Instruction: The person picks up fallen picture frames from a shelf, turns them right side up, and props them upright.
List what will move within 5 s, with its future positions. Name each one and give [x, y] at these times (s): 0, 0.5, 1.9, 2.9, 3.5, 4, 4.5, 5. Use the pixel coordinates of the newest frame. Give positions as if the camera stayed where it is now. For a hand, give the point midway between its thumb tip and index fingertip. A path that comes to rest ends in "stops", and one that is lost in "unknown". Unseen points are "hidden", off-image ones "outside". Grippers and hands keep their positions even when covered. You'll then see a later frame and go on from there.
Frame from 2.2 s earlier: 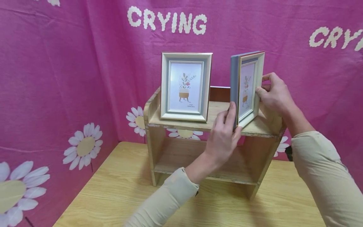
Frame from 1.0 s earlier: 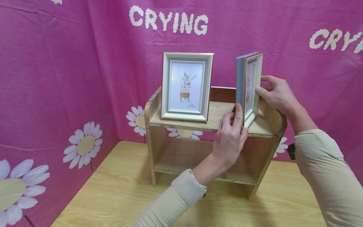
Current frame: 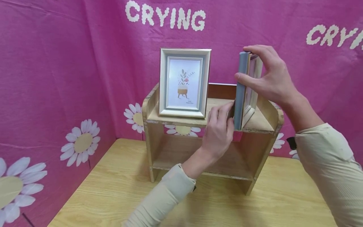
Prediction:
left hand: [232, 110] [231, 107] [224, 111] [227, 110] stops
right hand: [239, 66] [238, 67] [244, 73] [248, 70] [247, 71] [247, 70] stops

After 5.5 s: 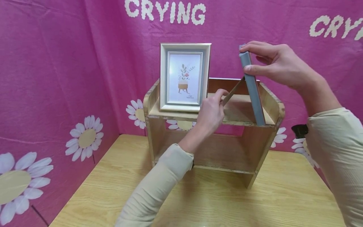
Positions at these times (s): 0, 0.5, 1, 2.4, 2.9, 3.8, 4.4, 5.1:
cream and blue picture frame: [252, 85] [253, 86] [249, 85] [247, 82] [244, 81] [243, 81] [243, 81] [246, 80]
left hand: [225, 99] [225, 98] [223, 98] [248, 104] [242, 104] [231, 103] [223, 103] [221, 102]
right hand: [242, 62] [240, 62] [236, 60] [232, 57] [229, 56] [233, 51] [242, 49] [262, 48]

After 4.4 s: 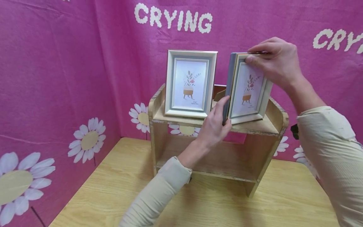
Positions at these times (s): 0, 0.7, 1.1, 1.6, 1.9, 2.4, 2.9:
left hand: [228, 109] [226, 108] [225, 106] [223, 104] [222, 104] [222, 106] [222, 107]
right hand: [248, 58] [267, 58] [271, 57] stops

